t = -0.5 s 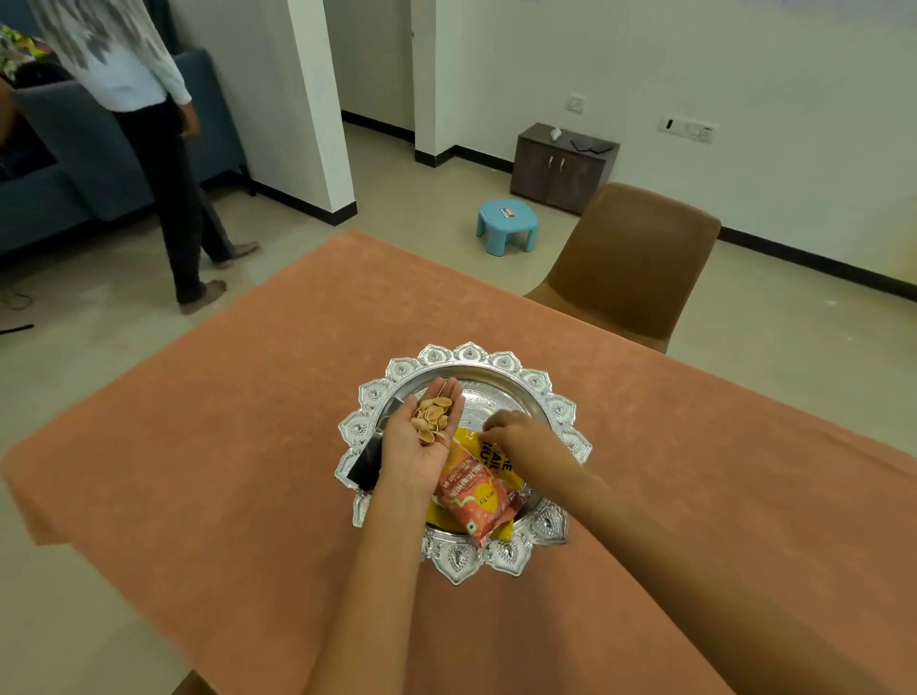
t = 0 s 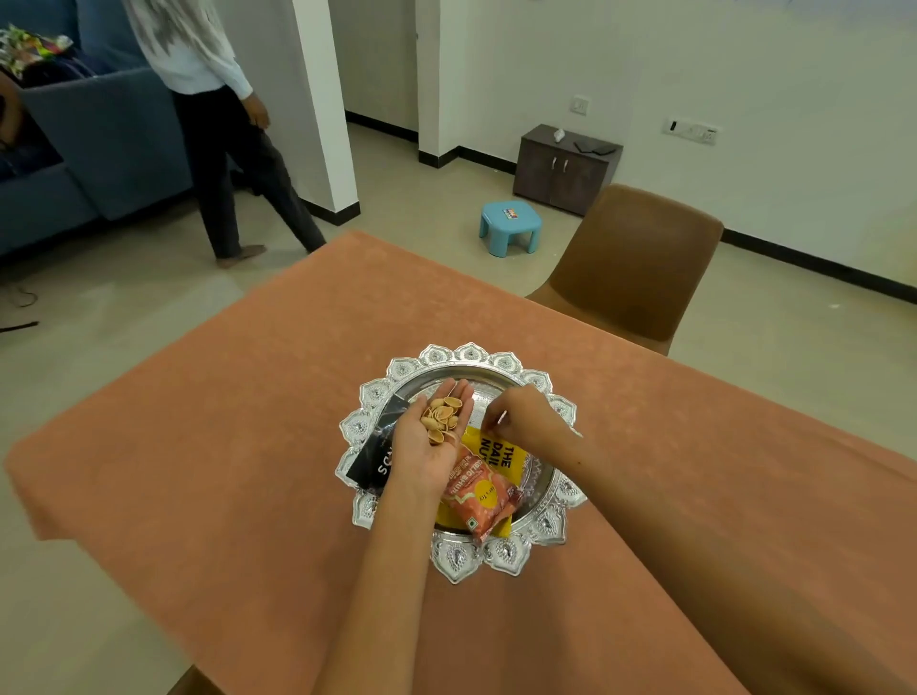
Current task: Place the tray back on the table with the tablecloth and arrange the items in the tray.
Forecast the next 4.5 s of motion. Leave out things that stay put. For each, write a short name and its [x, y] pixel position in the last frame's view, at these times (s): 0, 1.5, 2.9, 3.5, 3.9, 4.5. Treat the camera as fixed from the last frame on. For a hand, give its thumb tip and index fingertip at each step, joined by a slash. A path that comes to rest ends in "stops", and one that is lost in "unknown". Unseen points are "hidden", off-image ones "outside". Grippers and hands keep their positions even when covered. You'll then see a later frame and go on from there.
handful of tan snack pieces: [441, 418] [418, 415] [460, 421] stops
yellow nut packet: [493, 461] [495, 486] stops
left hand: [431, 394]/[463, 386] [410, 392]/[436, 380] [450, 399]/[478, 389] stops
right hand: [493, 430]/[485, 429] [475, 433]/[456, 426] [529, 443]/[514, 441] [516, 405]/[512, 404] [511, 372]/[504, 367] [507, 388]/[500, 384]

